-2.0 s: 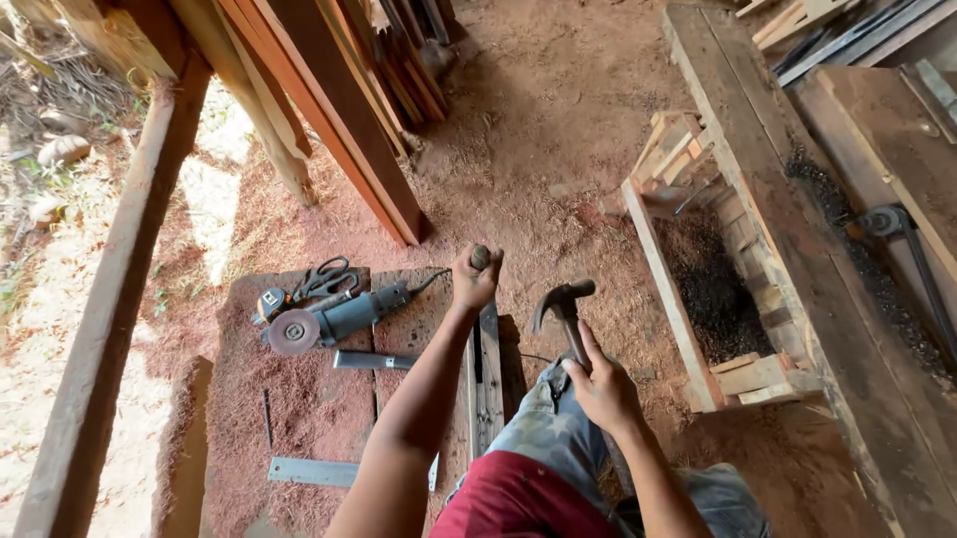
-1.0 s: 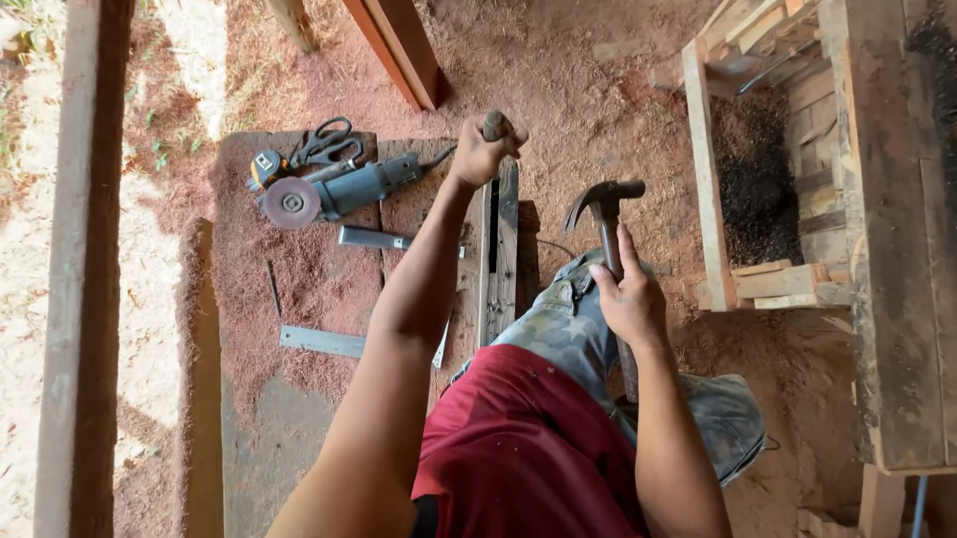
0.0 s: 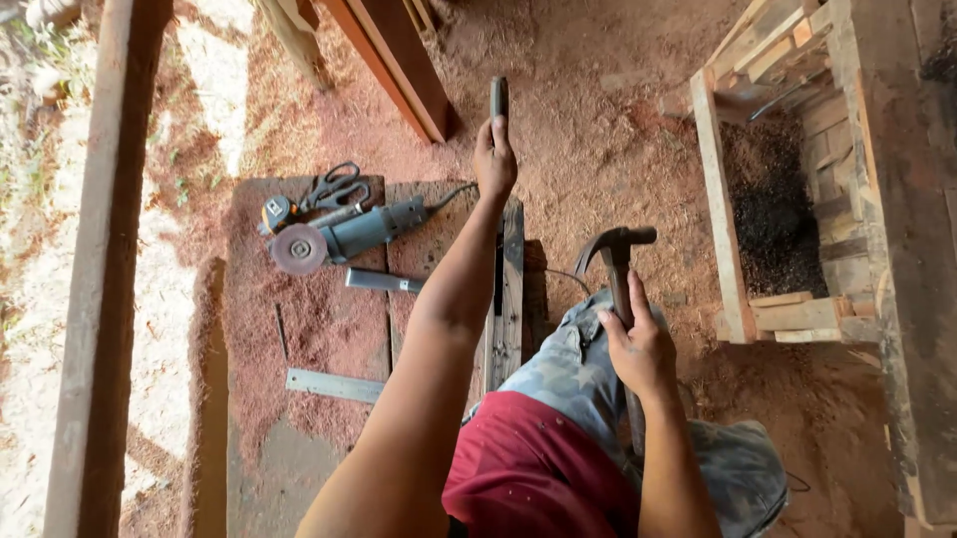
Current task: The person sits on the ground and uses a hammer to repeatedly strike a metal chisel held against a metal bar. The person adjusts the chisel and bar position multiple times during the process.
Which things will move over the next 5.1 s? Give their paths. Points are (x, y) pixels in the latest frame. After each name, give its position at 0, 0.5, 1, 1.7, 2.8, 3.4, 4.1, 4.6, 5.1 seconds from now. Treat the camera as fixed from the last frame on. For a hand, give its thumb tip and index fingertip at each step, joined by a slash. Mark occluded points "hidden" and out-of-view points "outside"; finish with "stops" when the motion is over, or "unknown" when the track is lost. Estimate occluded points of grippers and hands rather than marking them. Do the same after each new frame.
claw hammer: (622, 296) (627, 297) (630, 295) (709, 169) (645, 284) (646, 282) (641, 279) (634, 285) (638, 288)
wooden-handled chisel: (498, 127) (463, 149) (484, 160) (508, 165) (524, 141) (515, 145) (500, 149) (512, 183) (513, 142)
left hand: (500, 125)/(502, 122) (481, 142)/(482, 124) (506, 149)/(498, 132) (535, 144)/(528, 160) (548, 129)/(541, 150) (518, 132)/(524, 142) (519, 137)/(514, 126) (538, 165)/(526, 166) (523, 129)/(530, 138)
right hand: (603, 317)/(632, 277) (608, 307)/(639, 267) (612, 311)/(641, 270) (681, 156)/(709, 126) (630, 299)/(652, 254) (628, 295)/(658, 254) (626, 299)/(651, 254) (624, 303)/(647, 261) (623, 305)/(649, 263)

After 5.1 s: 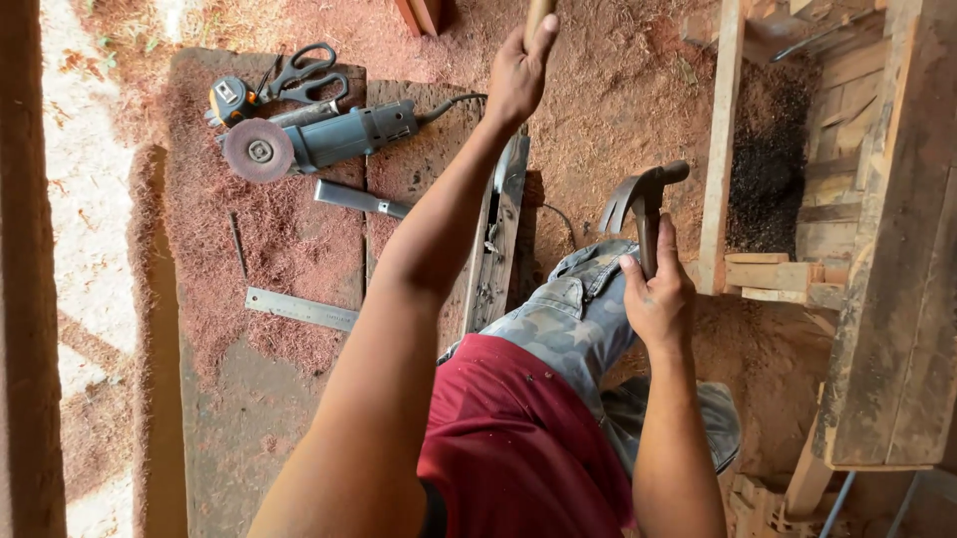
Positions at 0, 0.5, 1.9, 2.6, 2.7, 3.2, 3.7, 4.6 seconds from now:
claw hammer: (649, 242) (642, 246) (635, 217) (650, 239) (651, 237) (646, 245) (645, 245) outside
wooden-handled chisel: (532, 42) (517, 74) (508, 195) (534, 28) (531, 28) (541, 74) (541, 66) (551, 35)
left hand: (551, 26)/(552, 41) (566, 56)/(542, 58) (539, 177)/(524, 181) (562, 4)/(556, 33) (551, 9)/(547, 28) (565, 72)/(555, 52) (567, 61)/(558, 31) (557, 44)/(549, 30)
right hand: (628, 259)/(668, 217) (625, 262)/(663, 220) (615, 230)/(645, 178) (634, 251)/(675, 212) (632, 250)/(673, 211) (631, 259)/(668, 219) (631, 258)/(666, 217) outside

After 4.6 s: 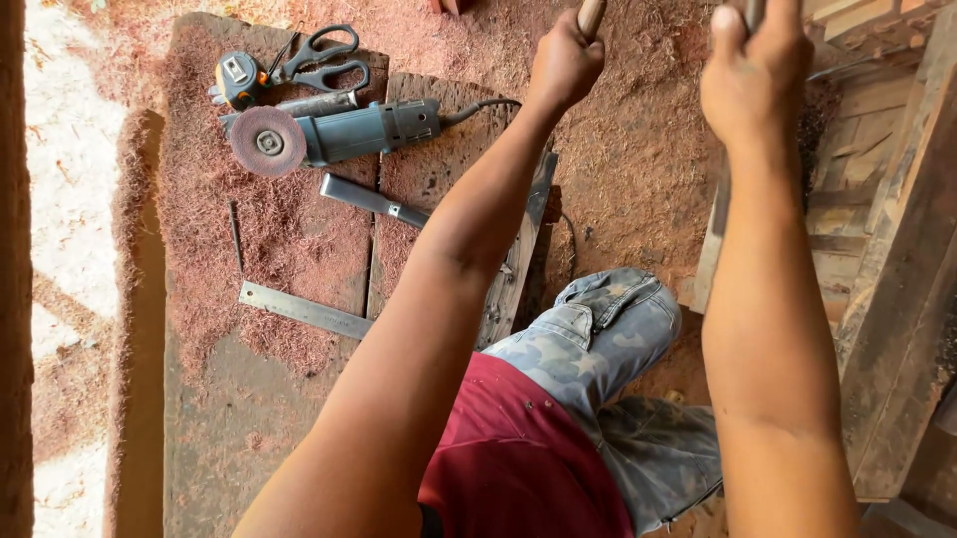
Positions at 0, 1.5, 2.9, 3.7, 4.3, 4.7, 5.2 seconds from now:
claw hammer: (754, 15) (652, 56) (656, 281) (741, 148) (633, 118) (629, 127) (671, 192)
wooden-handled chisel: (585, 30) (561, 105) (526, 171) (563, 117) (561, 115) (558, 133) (545, 199)
left hand: (590, 41)/(583, 23) (574, 113)/(559, 86) (558, 163)/(551, 163) (590, 114)/(582, 111) (578, 121)/(572, 110) (572, 141)/(566, 123) (551, 205)/(555, 213)
right hand: (726, 18)/outside (635, 90)/(638, 49) (638, 292)/(670, 255) (740, 95)/(746, 73) (638, 145)/(625, 91) (629, 145)/(621, 82) (655, 206)/(661, 139)

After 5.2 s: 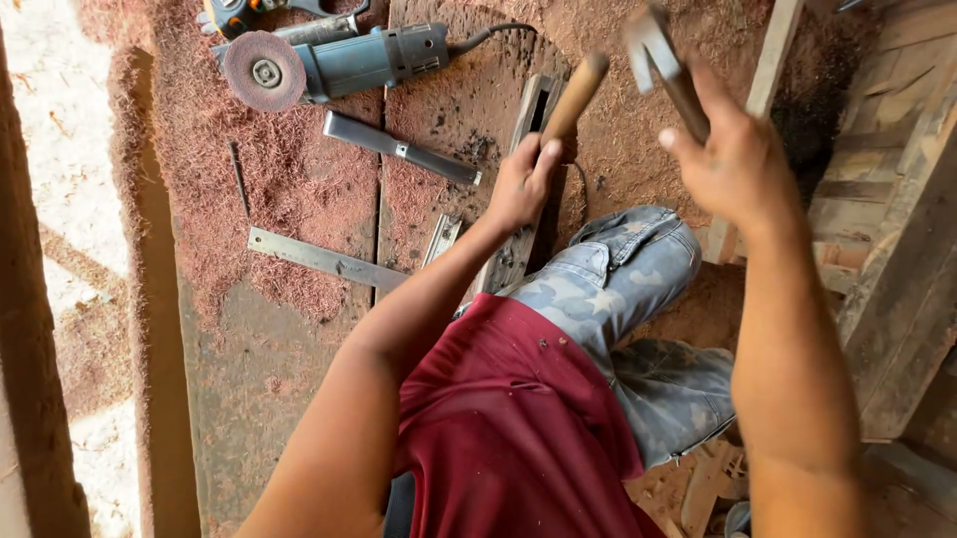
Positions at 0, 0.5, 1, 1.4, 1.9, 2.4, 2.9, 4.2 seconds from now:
claw hammer: (691, 108) (689, 208) (680, 207) (670, 210) (661, 208) (665, 210) (759, 248) (677, 231)
wooden-handled chisel: (553, 134) (526, 100) (451, 225) (449, 193) (453, 184) (489, 206) (533, 226) (520, 288)
left hand: (560, 140)/(565, 151) (545, 97)/(533, 95) (476, 223)/(491, 208) (477, 183)/(482, 175) (492, 171)/(486, 154) (538, 182)/(518, 184) (571, 210)/(540, 211) (523, 324)/(528, 290)
right hand: (673, 127)/(680, 46) (669, 214)/(704, 163) (656, 222)/(692, 175) (651, 226)/(685, 179) (651, 223)/(682, 178) (649, 222)/(686, 177) (733, 256)/(801, 214) (662, 246)/(695, 207)

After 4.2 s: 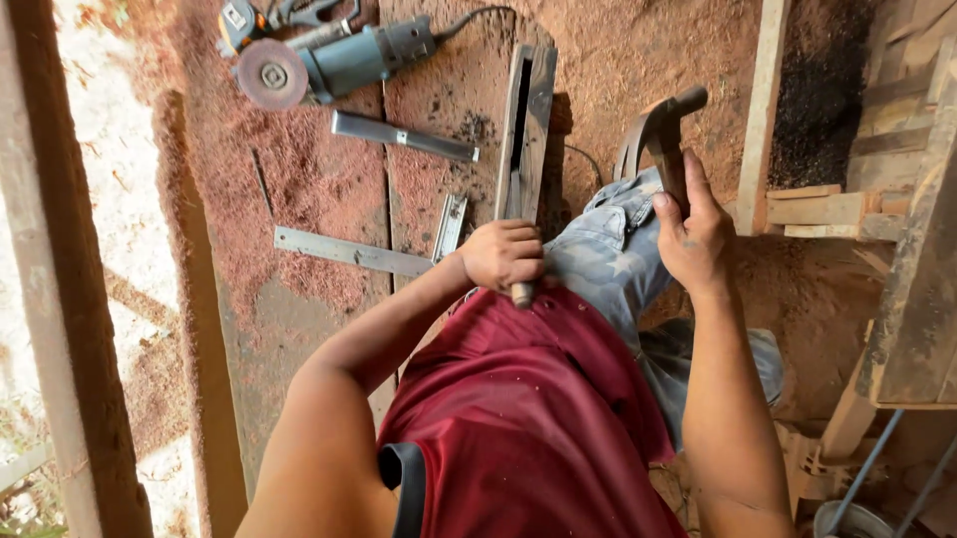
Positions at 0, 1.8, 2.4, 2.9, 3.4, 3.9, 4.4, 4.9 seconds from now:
claw hammer: (673, 176) (656, 185) (653, 188) (653, 191) (646, 183) (676, 186) (691, 190) (684, 189)
wooden-handled chisel: (519, 247) (349, 235) stops
dark slotted bar: (523, 164) (523, 164) (523, 164) (523, 164) (492, 187) (469, 182) (460, 190) (445, 191)
right hand: (660, 194)/(687, 150) (635, 202)/(662, 165) (634, 200)/(667, 163) (635, 203)/(666, 166) (631, 205)/(660, 165) (657, 196)/(679, 155) (669, 199)/(688, 160) (671, 196)/(683, 160)

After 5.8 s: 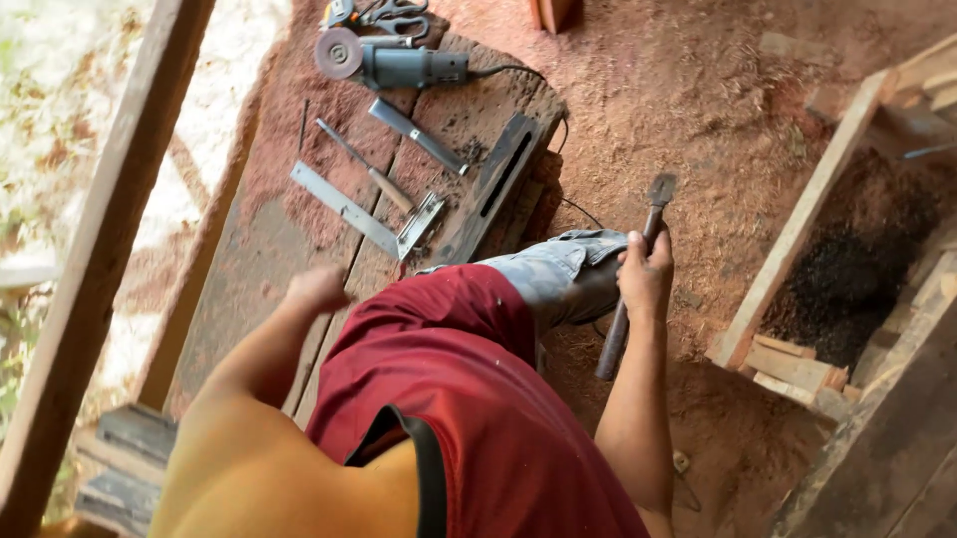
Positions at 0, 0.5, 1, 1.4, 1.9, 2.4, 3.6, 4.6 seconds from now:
claw hammer: (644, 251) (656, 233) (632, 225) stops
wooden-handled chisel: (368, 167) (392, 128) (393, 120) (390, 24) (393, 77) (393, 65) (447, 99) (456, 131)
left hand: (344, 292)/(342, 285) (408, 175)/(426, 163) (438, 167)/(450, 148) (472, 87)/(473, 64) (488, 137)/(495, 110) (460, 139)/(470, 117) (526, 152)/(509, 145) (520, 195)/(503, 181)
right hand: (632, 237)/(641, 226) (629, 232)/(678, 215) (607, 229)/(649, 206) (608, 235)/(647, 204) (608, 234)/(651, 210) (610, 233)/(654, 209) stops

